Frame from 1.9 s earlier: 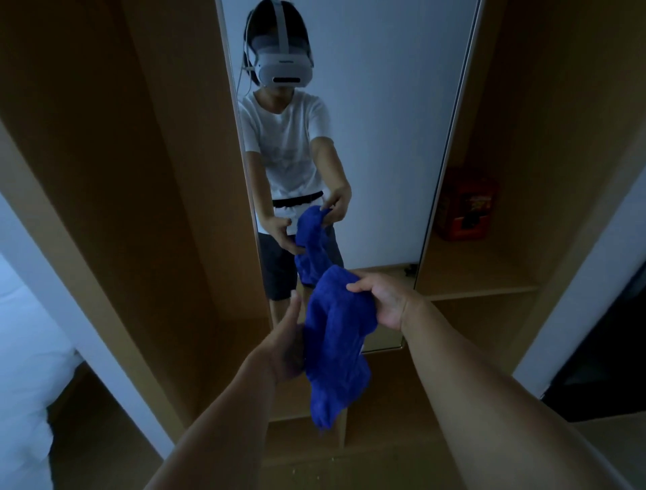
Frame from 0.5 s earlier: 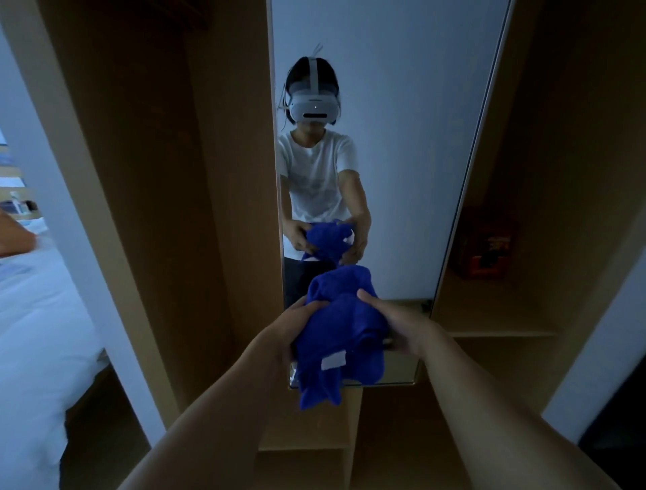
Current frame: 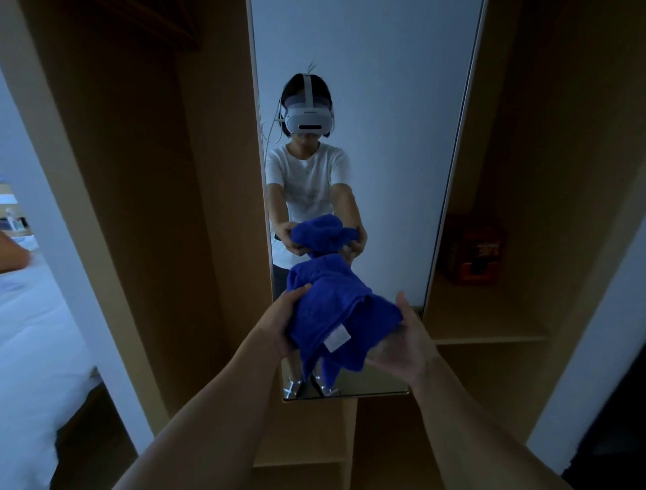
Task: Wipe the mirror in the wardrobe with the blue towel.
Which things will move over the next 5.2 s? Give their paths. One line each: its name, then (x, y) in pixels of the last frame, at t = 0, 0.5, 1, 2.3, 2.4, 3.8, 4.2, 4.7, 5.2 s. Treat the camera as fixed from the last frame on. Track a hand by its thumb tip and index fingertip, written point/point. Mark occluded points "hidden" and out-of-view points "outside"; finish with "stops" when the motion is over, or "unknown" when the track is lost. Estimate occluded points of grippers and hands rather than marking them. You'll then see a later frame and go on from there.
blue towel: (336, 316) (355, 299) (366, 215) outside outside outside outside outside outside
left hand: (319, 289)/(323, 295) (360, 295)/(360, 256) (350, 191)/(358, 176) (250, 14)/(257, 39) (248, 10)/(255, 40) (253, 22)/(268, 23) (244, 3)/(252, 21) (243, 9)/(257, 29) (245, 7)/(256, 35)
right hand: (394, 292)/(355, 305) (349, 257)/(341, 269) (363, 185)/(358, 194) outside outside (264, 8)/outside outside outside outside

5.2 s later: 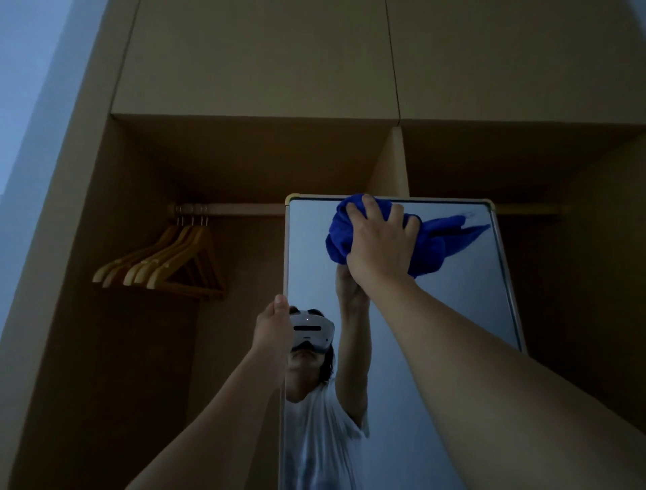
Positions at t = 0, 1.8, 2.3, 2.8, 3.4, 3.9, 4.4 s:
blue towel: (389, 237) (472, 309) (417, 312) (383, 298) (353, 273) (349, 365) (372, 408)
left hand: (280, 294)/(286, 310) (276, 295)/(287, 319) (280, 320)/(286, 351) (280, 325)/(287, 349) (280, 327)/(288, 351) (274, 344)/(296, 351) (282, 339)/(301, 352)
right hand: (351, 237)/(352, 196) (425, 307)/(445, 259) (372, 326)/(387, 269) (341, 317)/(344, 261) (320, 294)/(311, 241) (310, 395)/(301, 347) (357, 479)/(325, 424)

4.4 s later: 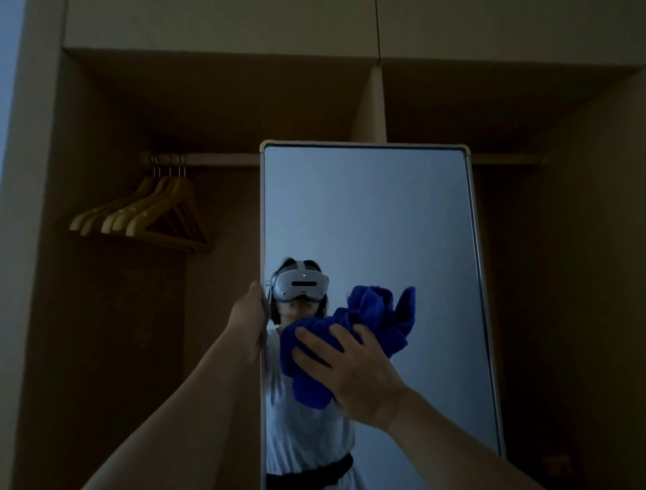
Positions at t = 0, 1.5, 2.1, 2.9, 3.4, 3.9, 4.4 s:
blue towel: (343, 338) (461, 284) (482, 285) (455, 399) (406, 418) (340, 403) (330, 467)
left hand: (261, 282)/(279, 293) (249, 302)/(271, 336) (258, 300)/(278, 325) (256, 360)/(268, 390) (257, 403)/(269, 432) (259, 438)/(277, 461) (262, 452)/(274, 452)
right hand: (328, 394)/(300, 351) (420, 286)/(444, 237) (443, 279)/(476, 235) (400, 412)/(436, 353) (357, 448)/(384, 376) (307, 430)/(295, 377) outside/(278, 447)

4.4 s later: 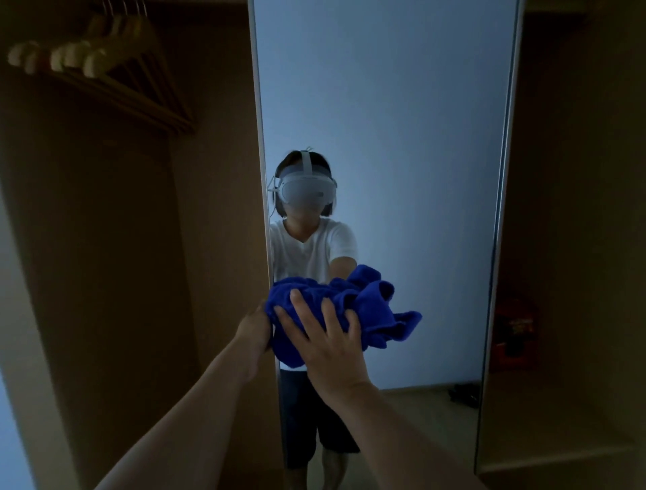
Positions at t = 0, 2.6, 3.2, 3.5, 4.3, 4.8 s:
blue towel: (334, 316) (441, 348) (364, 376) (334, 410) outside outside
left hand: (271, 307)/(281, 308) (273, 367)/(285, 376) (273, 415)/(292, 428) (276, 426)/(292, 444) (276, 450)/(294, 462) (280, 454)/(290, 450)
right hand: (303, 344)/(286, 300) (405, 352)/(445, 314) (336, 391)/(335, 353) (310, 430)/(303, 396) outside outside

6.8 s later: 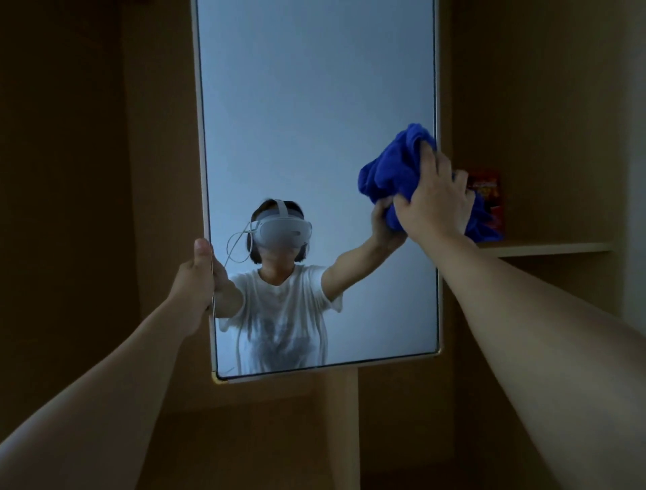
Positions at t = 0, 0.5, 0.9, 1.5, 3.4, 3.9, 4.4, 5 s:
blue towel: (424, 188) (427, 290) (401, 329) (294, 364) (407, 385) (420, 396) (302, 418) (282, 437)
right hand: (396, 191)/(425, 139) (393, 301)/(432, 260) (367, 341)/(404, 297) (262, 403)/(262, 340) (426, 357)/(411, 350) (436, 363)/(419, 356) (328, 381)/(315, 379) (299, 396)/(299, 401)

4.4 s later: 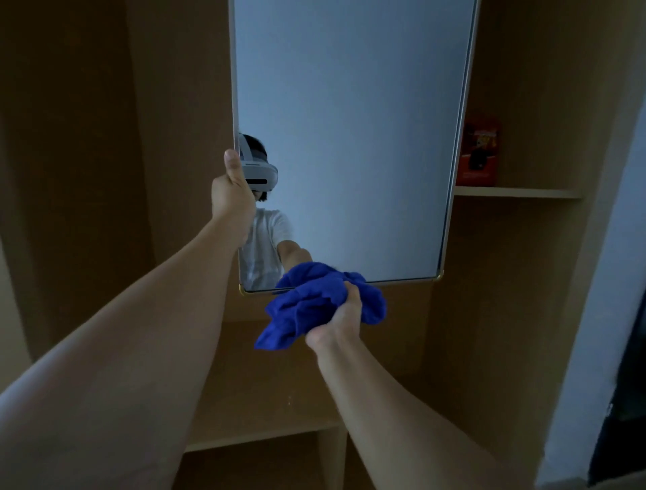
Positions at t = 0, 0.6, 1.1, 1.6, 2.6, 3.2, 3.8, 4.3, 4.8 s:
blue towel: (317, 307) (301, 319) (463, 284) (472, 262) (500, 70) outside outside outside outside
left hand: (228, 146)/(254, 180) (225, 148)/(246, 180) (225, 145)/(246, 183) (225, 146)/(246, 183) outside/(244, 3) outside outside outside outside
right hand: (340, 281)/(327, 282) (316, 289)/(314, 296) (449, 268)/(487, 268) (456, 235)/(463, 232) (480, 32)/(478, 59) outside outside outside outside

